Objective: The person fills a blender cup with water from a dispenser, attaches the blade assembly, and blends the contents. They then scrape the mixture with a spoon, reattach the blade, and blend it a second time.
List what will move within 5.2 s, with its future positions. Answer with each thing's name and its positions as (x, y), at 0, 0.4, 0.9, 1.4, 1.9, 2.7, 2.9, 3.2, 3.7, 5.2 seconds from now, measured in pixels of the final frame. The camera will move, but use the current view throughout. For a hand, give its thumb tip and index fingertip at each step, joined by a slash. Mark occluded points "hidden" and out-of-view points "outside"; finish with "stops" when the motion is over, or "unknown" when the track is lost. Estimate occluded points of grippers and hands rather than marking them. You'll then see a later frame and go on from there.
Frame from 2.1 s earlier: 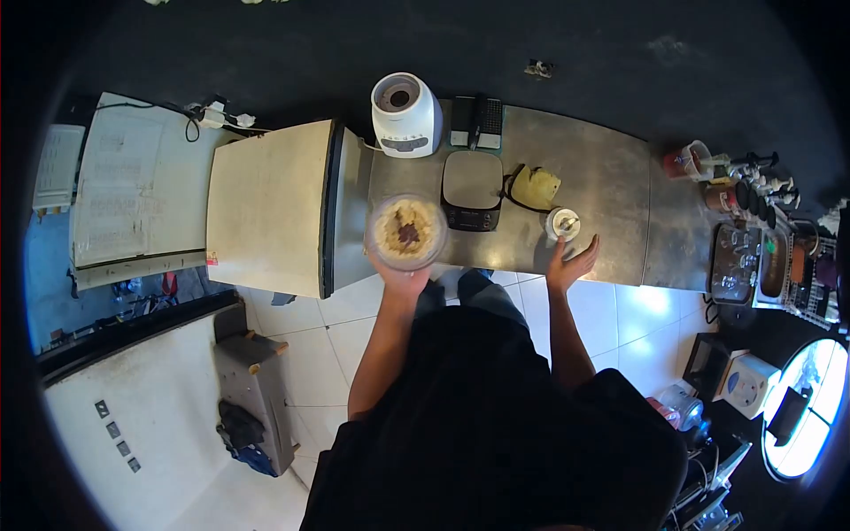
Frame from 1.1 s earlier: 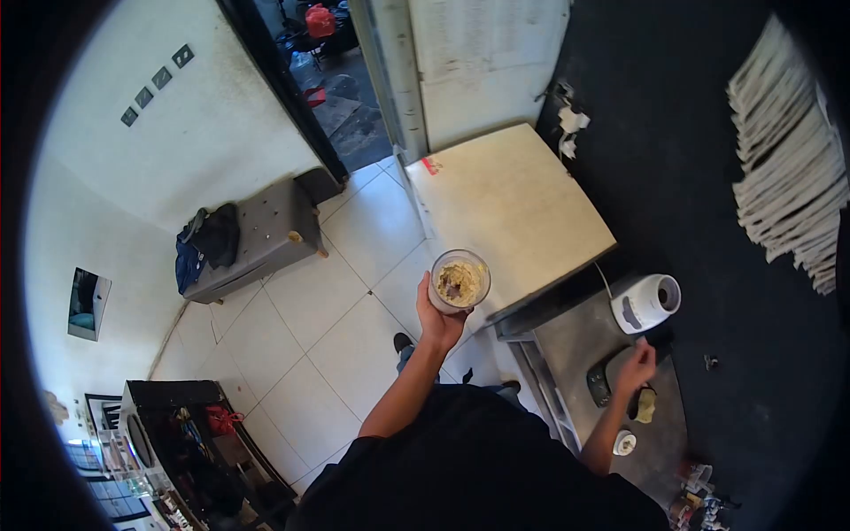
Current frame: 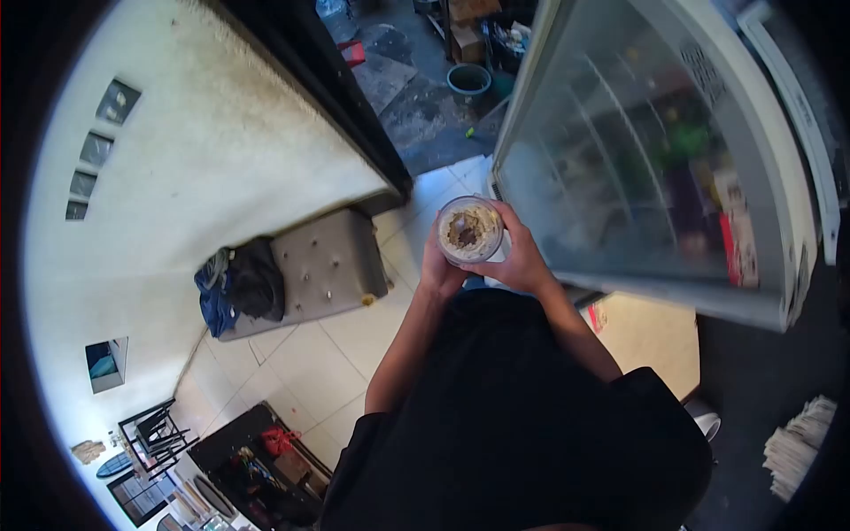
clear plastic blender cup: (469, 231) (414, 67) (362, 28) (266, 89) (184, 114) (142, 159) (133, 163) (135, 166) (138, 153) outside
long metal spoon: hidden hidden hidden hidden hidden hidden hidden (134, 130) (126, 111) outside
left hand: (440, 216)/(470, 209) (401, 72)/(423, 66) (333, 36)/(350, 28) (259, 102)/(258, 96) (181, 122)/(184, 111) (137, 168)/(141, 159) (129, 171)/(133, 162) (131, 174)/(134, 166) (133, 157)/(139, 149) outside
right hand: (461, 249)/(477, 185) (409, 79)/(423, 45) outside (237, 74)/(248, 72) (185, 87)/(192, 85) (138, 137)/(140, 134) (136, 137)/(140, 135) (134, 132)/(136, 131) (126, 107)/(126, 111) outside

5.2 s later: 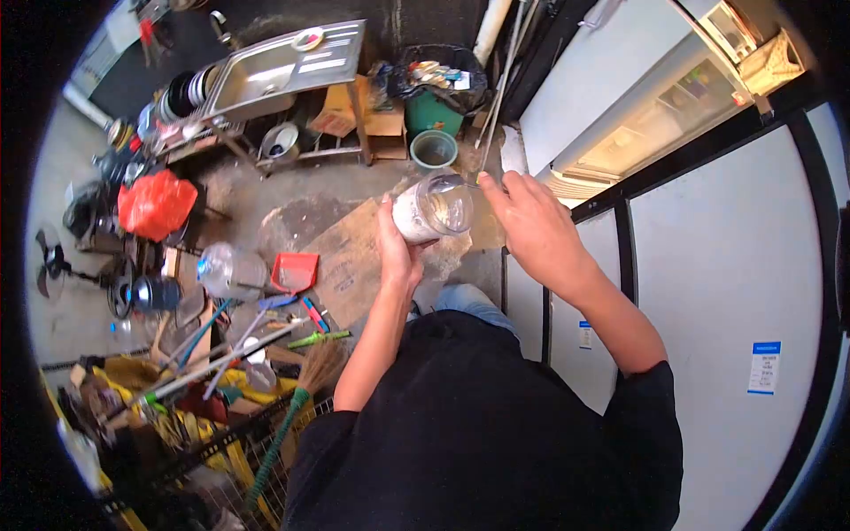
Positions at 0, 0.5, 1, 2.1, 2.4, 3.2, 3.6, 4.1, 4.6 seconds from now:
clear plastic blender cup: (432, 210) (509, 92) (571, 57) (687, 125) (707, 147) (744, 185) (756, 202) (765, 200) (762, 185)
long metal spoon: (471, 185) (556, 68) (602, 50) (717, 123) (744, 151) (766, 197) (779, 211) (781, 207) (774, 190)
left hand: (384, 198)/(413, 193) (472, 81)/(489, 87) (544, 39)/(558, 49) (680, 102)/(686, 121) (699, 125)/(704, 141) (740, 167)/(744, 180) (754, 185)/(756, 197) (764, 184)/(764, 194) (760, 171)/(757, 178)
right hand: (516, 215)/(495, 176) (581, 109)/(571, 73) (607, 81)/(608, 56) (720, 135)/(722, 129) (746, 162)/(746, 154) (769, 207)/(769, 202) (781, 220)/(782, 215) (783, 219)/(784, 212) (777, 203)/(776, 196)

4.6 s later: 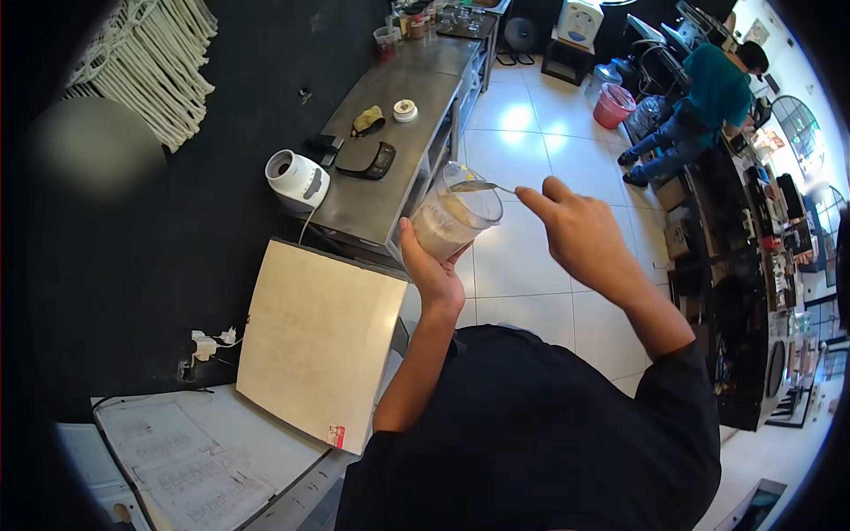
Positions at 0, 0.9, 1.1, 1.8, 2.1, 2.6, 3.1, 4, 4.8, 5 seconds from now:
clear plastic blender cup: (456, 212) (383, 166) (387, 171) (386, 163) (388, 181) (381, 188) (381, 189) (384, 206) (397, 209) (396, 210)
long metal spoon: (497, 187) (382, 146) (392, 139) (384, 132) (387, 145) (386, 151) (395, 168) (394, 166) (395, 183) (403, 183)
left hand: (398, 222)/(425, 207) (335, 182)/(355, 157) (341, 177)/(362, 151) (338, 176)/(357, 150) (342, 181)/(365, 158) (336, 193)/(356, 173) (337, 207)/(347, 187) (345, 208)/(363, 182) (355, 209)/(375, 187) (353, 213)/(373, 190)
right hand: (557, 219)/(530, 196) (428, 155)/(401, 138) (439, 140)/(413, 129) (428, 138)/(401, 124) (435, 146)/(413, 142) (426, 156)/(401, 146) (438, 168)/(408, 164) (449, 156)/(412, 155) (437, 180)/(409, 177) (446, 176)/(427, 174)

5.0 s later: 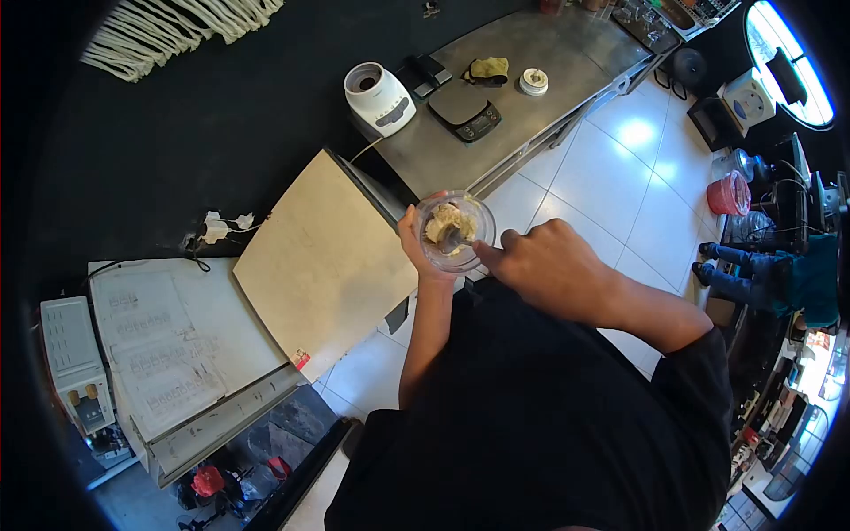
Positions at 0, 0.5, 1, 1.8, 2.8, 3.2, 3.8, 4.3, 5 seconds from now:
clear plastic blender cup: (452, 231) (447, 225) (460, 223) (451, 232) (447, 232) (428, 239) (430, 235) (429, 235) (451, 226)
long metal spoon: (465, 242) (472, 225) (475, 238) (488, 231) (469, 229) (434, 251) (438, 235) (444, 241) (481, 237)
left hand: (404, 208)/(439, 194) (394, 214)/(424, 195) (409, 205)/(434, 195) (396, 215)/(431, 202) (395, 221)/(424, 205) (379, 231)/(410, 209) (374, 231)/(403, 205) (378, 228)/(411, 202) (376, 220)/(421, 199)
right hand: (517, 266)/(499, 247) (511, 268)/(486, 229) (495, 239)/(483, 235) (534, 260)/(511, 236) (514, 272)/(487, 235) (482, 281)/(452, 253) (478, 273)/(451, 238) (501, 283)/(470, 251) (508, 244)/(488, 233)

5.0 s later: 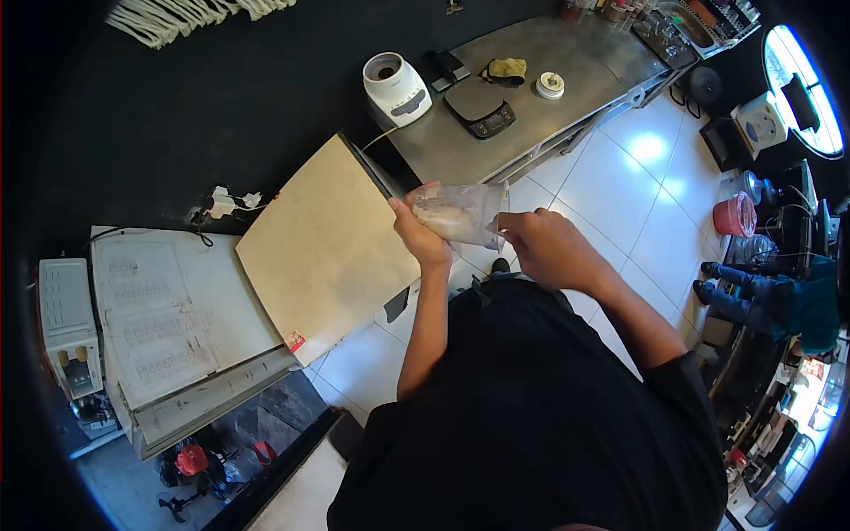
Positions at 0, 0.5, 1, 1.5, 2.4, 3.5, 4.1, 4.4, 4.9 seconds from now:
clear plastic blender cup: (460, 215) (450, 223) (440, 218) (440, 211) (450, 213) (455, 212) (430, 181) (439, 162) (453, 165)
long metal spoon: (489, 227) (479, 248) (479, 246) (466, 221) (482, 208) (517, 194) (540, 114) (532, 70) (531, 94)
left hand: (386, 203)/(432, 186) (387, 217)/(417, 191) (380, 215)/(405, 184) (382, 206)/(415, 181) (408, 218)/(429, 198) (420, 214)/(439, 198) (404, 191)/(423, 173) (430, 169)/(444, 151) (449, 170)/(453, 156)
right hand: (514, 236)/(496, 224) (498, 252)/(480, 253) (499, 255)/(480, 248) (516, 248)/(492, 227) (519, 236)/(502, 221) (538, 216)/(533, 221) (540, 130)/(538, 137) (535, 85)/(537, 89) (539, 107)/(540, 106)

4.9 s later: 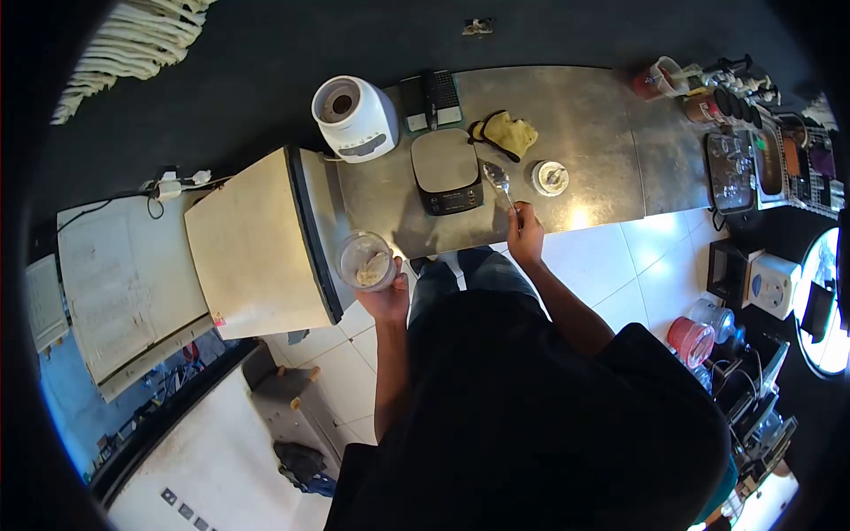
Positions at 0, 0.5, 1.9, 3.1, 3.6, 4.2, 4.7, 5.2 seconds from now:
clear plastic blender cup: (367, 262) (374, 268) (365, 295) (404, 238) (428, 221) (455, 210) (407, 218) (316, 208)
white blender blade assembly: (550, 178) (550, 178) (550, 178) (552, 181) (551, 193) (483, 236) (407, 246) (335, 274)
long metal spoon: (507, 196) (444, 179) (424, 172) (431, 168) (431, 168) (431, 168) hidden hidden
left hand: (359, 267)/(372, 249) (357, 274)/(374, 257) (354, 300)/(369, 282) (382, 240)/(407, 223) (399, 221)/(423, 208) (410, 195)/(442, 187) (356, 196)/(393, 196) (258, 180)/(264, 164)
right hand: (511, 210)/(515, 208) (459, 187)/(457, 184) (438, 173)/(433, 164) (534, 192)/(568, 169) (538, 214)/(567, 169) (520, 251)/(446, 176) (446, 270)/(392, 204) (366, 270)/(402, 172)

